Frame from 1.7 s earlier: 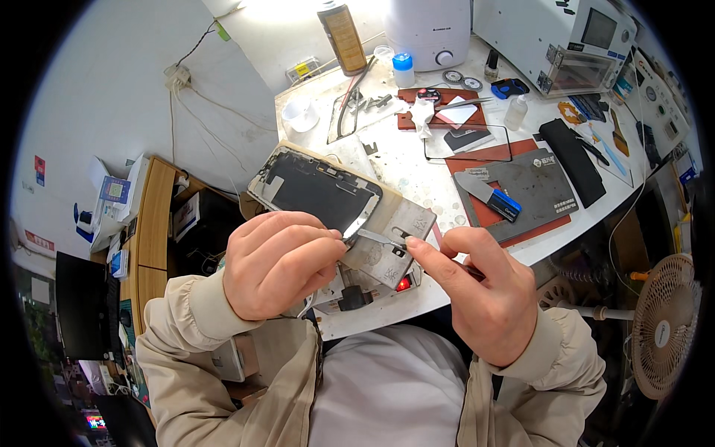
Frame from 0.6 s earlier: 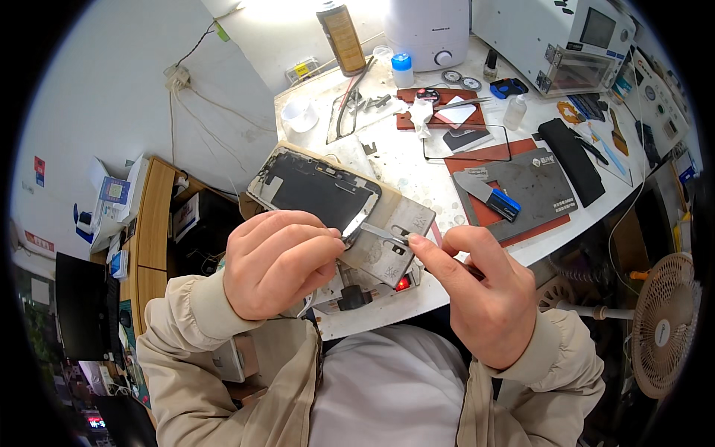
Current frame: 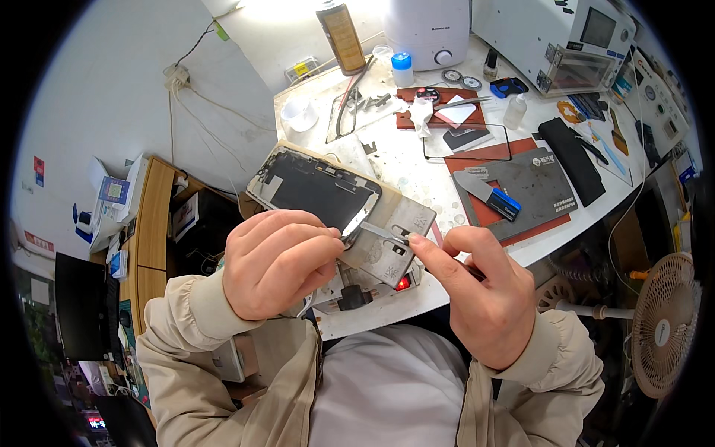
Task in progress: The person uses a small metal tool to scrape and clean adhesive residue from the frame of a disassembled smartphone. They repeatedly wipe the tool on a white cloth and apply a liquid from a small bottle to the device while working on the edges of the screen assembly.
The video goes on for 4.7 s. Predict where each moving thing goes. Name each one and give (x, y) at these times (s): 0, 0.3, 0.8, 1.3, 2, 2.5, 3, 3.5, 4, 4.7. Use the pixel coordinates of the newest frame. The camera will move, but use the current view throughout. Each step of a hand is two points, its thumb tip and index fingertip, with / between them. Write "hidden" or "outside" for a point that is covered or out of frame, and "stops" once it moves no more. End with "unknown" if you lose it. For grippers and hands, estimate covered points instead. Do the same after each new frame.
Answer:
small metal scraper knife: (405, 243) (405, 243) (409, 238) (410, 237) (411, 237) (413, 234) (414, 229) (416, 231) (418, 233) (505, 180)
left hand: (325, 249)/(334, 240) (324, 248)/(334, 240) (324, 248)/(336, 240) (324, 249)/(334, 239) (320, 242)/(331, 239) (322, 246)/(331, 238) (321, 246)/(331, 238) (322, 244)/(333, 237) (324, 246)/(335, 226) (338, 257)/(354, 236)

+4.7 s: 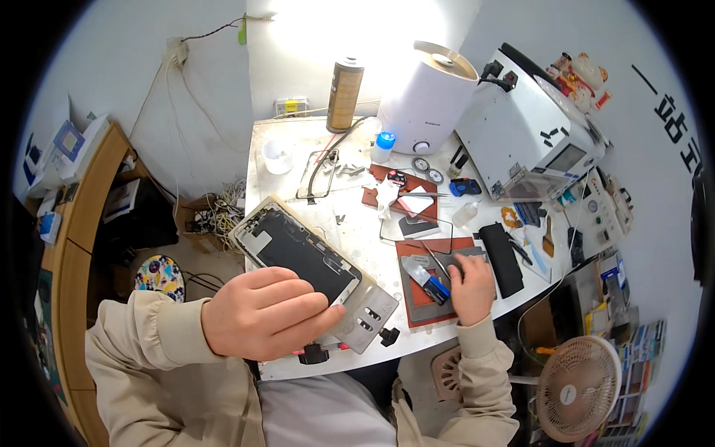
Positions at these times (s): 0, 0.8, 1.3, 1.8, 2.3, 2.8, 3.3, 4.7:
small metal scraper knife: (440, 266) hidden hidden hidden hidden hidden hidden (407, 265)
small clear needle-tip bottle: (465, 213) (429, 255) (400, 266) (398, 264) (406, 245) (394, 242) (397, 246) (400, 214)
left hand: (310, 317)/(332, 306) (310, 316)/(321, 314) (313, 320)/(319, 316) stops
right hand: (454, 267)/(462, 252) (443, 255)/(427, 226) (419, 264)/(388, 244) (417, 263)/(388, 245) (422, 250)/(397, 220) (408, 245)/(378, 224) (414, 254)/(381, 230) (415, 220)/(392, 184)

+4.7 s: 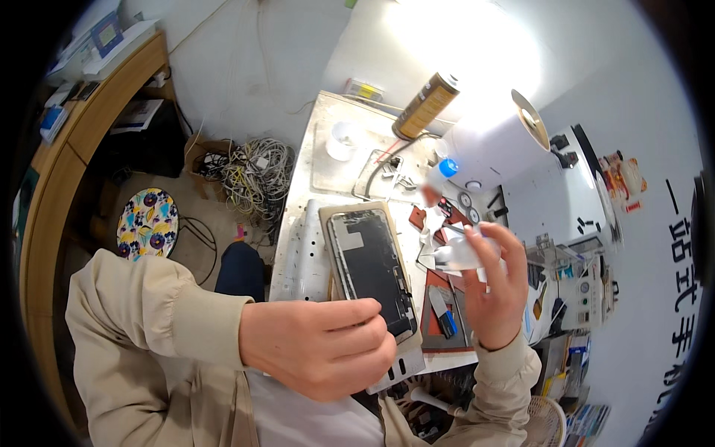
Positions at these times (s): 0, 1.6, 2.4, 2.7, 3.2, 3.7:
small metal scraper knife: (457, 305) (445, 295) (399, 344) (397, 340) stops
small clear needle-tip bottle: (460, 254) (503, 266) stops
metal clamping platform with black knobs: (375, 296) (381, 307) stops
left hand: (370, 351)/(375, 344) (351, 331)/(366, 337) (358, 331)/(370, 335) (360, 333)/(370, 336) (367, 334)/(375, 337) (369, 334)/(385, 338)
right hand: (473, 265)/(474, 229) (450, 301)/(456, 301) (421, 365)/(417, 344) (418, 361)/(414, 341) (410, 363)/(411, 338) (410, 365)/(411, 337)

